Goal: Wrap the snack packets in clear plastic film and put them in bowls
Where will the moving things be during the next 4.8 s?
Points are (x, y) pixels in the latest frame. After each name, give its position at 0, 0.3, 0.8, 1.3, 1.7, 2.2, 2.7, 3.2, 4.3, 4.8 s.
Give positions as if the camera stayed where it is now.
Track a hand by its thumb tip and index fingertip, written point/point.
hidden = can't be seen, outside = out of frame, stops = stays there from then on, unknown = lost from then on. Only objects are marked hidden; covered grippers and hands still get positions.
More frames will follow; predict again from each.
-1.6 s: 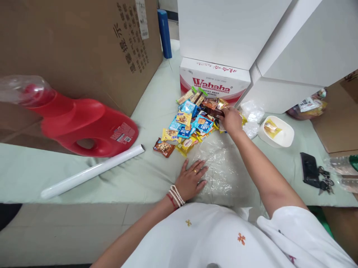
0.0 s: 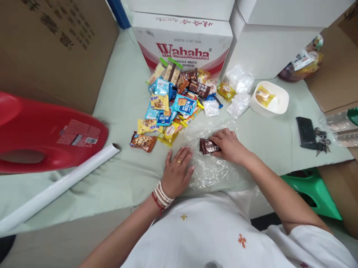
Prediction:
clear plastic film sheet: (213, 160) (211, 159) (212, 161) (211, 158) (210, 144) (207, 141) (213, 149) (211, 149) (206, 147) (214, 144)
left hand: (193, 167)/(194, 152) (193, 166)/(194, 151) (193, 166)/(193, 150) (186, 181)/(191, 177) (184, 144)/(183, 145) (199, 161)/(208, 154) (196, 155)/(202, 157) (190, 160)/(189, 164) (206, 151)/(205, 145) (212, 151)/(208, 146)
right hand: (212, 153)/(209, 140) (210, 153)/(209, 142) (214, 153)/(211, 142) (235, 176)/(229, 169) (234, 144)/(231, 146) (211, 129)/(207, 120) (217, 155)/(204, 155) (218, 157)/(204, 157) (211, 153)/(201, 148) (222, 154)/(220, 140)

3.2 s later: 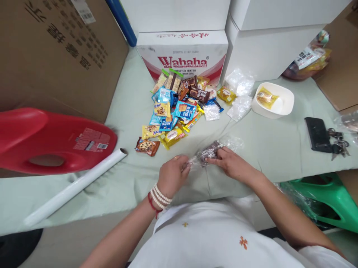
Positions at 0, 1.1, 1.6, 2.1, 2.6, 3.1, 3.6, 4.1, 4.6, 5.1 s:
dark brown snack packet: (209, 154) (206, 152) (210, 148) (267, 106) stops
clear plastic film sheet: (211, 153) (206, 151) (212, 148) (267, 105) hidden hidden hidden hidden hidden hidden
clear plastic film sheet: (211, 112) (211, 112) (211, 112) (211, 112) (211, 112) (199, 147) (206, 165) (212, 157) (199, 157) (219, 149)
left hand: (190, 164)/(189, 168) (206, 155)/(205, 149) (210, 155)/(207, 150) (171, 175)/(170, 174) (165, 175)/(164, 174) (195, 144)/(193, 144) (202, 152)/(200, 147) (201, 154)/(198, 152) (164, 166)/(158, 164) (216, 158)/(216, 159)
right hand: (219, 161)/(204, 161) (210, 157)/(200, 152) (221, 158)/(218, 144) (258, 92)/(256, 90) (216, 112)/(219, 112) (213, 157)/(204, 159) (214, 156)/(213, 156) (224, 151)/(222, 150) (236, 147)/(234, 144) (229, 143)/(226, 139)

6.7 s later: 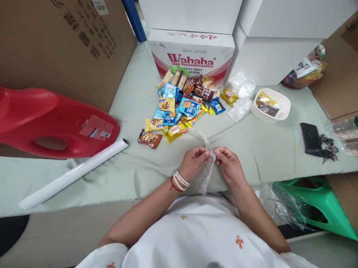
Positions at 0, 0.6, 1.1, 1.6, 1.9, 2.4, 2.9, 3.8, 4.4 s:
clear plastic film sheet: (209, 159) (206, 158) (213, 154) (221, 140) (220, 140) (211, 141) (215, 144) (215, 145) (229, 143)
left hand: (212, 153)/(210, 155) (201, 155)/(197, 157) (200, 151)/(197, 151) (208, 148)/(203, 150) (221, 150)/(216, 156) (208, 145)/(205, 151) (205, 148)/(205, 153) (202, 152)/(203, 147) (223, 166)/(221, 164)
right hand: (217, 151)/(217, 154) (214, 163)/(216, 147) (225, 135)/(223, 143) (234, 127)/(234, 131) (232, 124)/(233, 127) (218, 138)/(221, 142) (224, 139)/(226, 144) (226, 166)/(227, 169) (228, 163)/(226, 164)

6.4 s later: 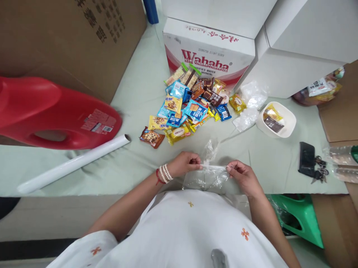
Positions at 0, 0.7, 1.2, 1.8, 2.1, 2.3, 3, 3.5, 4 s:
clear plastic film sheet: (210, 170) (208, 161) (204, 161) (209, 155) (210, 154) (213, 147) (217, 143) (216, 153) (214, 156)
yellow cake packet: (179, 133) (179, 133) (179, 133) (179, 133) (179, 133) (174, 132) (172, 135) stops
left hand: (205, 168)/(198, 168) (201, 150)/(196, 154) (186, 148)/(185, 150) (190, 142)/(190, 151) (194, 146)/(191, 138) (191, 138)/(188, 132) (200, 153)/(202, 154) (198, 158)/(196, 157) (197, 163)/(202, 153)
right hand: (227, 167)/(227, 169) (223, 167)/(224, 157) (220, 153)/(220, 156) (231, 142)/(228, 148) (230, 144)/(228, 150) (234, 141)/(233, 147) (236, 135)/(235, 141) (233, 139)/(235, 133) (214, 112)/(215, 110)

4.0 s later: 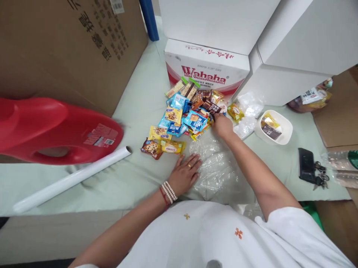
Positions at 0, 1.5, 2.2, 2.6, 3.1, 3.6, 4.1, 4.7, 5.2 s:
clear plastic film sheet: (215, 165) (212, 169) (212, 171) (211, 172) (215, 173) (212, 171) (213, 166) (213, 158) (210, 163)
bunch of yellow and brown snack sticks: hidden (198, 127) (207, 167) (204, 159) (207, 162) (206, 162) (211, 161) (212, 160) (209, 163)
left hand: (198, 173)/(203, 162) (196, 176)/(202, 165) (196, 179)/(199, 163) (192, 176)/(193, 158) (193, 176)/(195, 159) (185, 179)/(194, 163) (190, 173)/(190, 177) (195, 169)/(203, 162) (193, 176)/(201, 174)
right hand: (213, 121)/(214, 119) (204, 125)/(199, 121) (216, 171)/(217, 167) (212, 168)/(206, 154) (217, 164)/(214, 159) (216, 167)/(213, 162) (237, 177)/(233, 178) (210, 143)/(206, 135) (216, 169)/(205, 168)

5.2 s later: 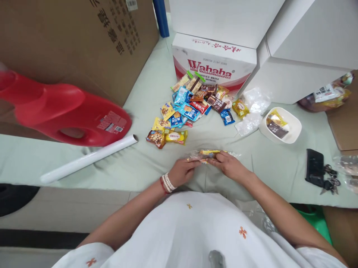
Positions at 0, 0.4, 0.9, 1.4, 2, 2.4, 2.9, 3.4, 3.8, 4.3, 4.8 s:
clear plastic film sheet: (210, 156) (208, 157) (215, 155) (218, 155) (212, 155) (221, 158) (263, 136) (284, 125) stops
bunch of yellow and brown snack sticks: (209, 156) (207, 156) (214, 153) (216, 154) (211, 154) (219, 157) (260, 137) (284, 125) stops
clear plastic film sheet: (248, 124) (248, 124) (248, 124) (248, 124) (248, 124) (248, 124) (248, 124) (248, 124) (243, 127) (225, 156) (221, 162)
left hand: (192, 167)/(201, 166) (191, 156)/(190, 154) (207, 155)/(211, 153) (208, 153)/(210, 154) (209, 153)/(207, 149) (221, 157)/(214, 150) (191, 162)/(188, 158) (184, 170)/(181, 165) (184, 169)/(182, 166) (221, 158)/(215, 158) (220, 155)/(210, 159)
right hand: (215, 163)/(205, 161) (214, 157)/(206, 158) (218, 155)/(209, 154) (222, 150)/(220, 150) (207, 165)/(209, 150) (224, 157)/(219, 153) unknown

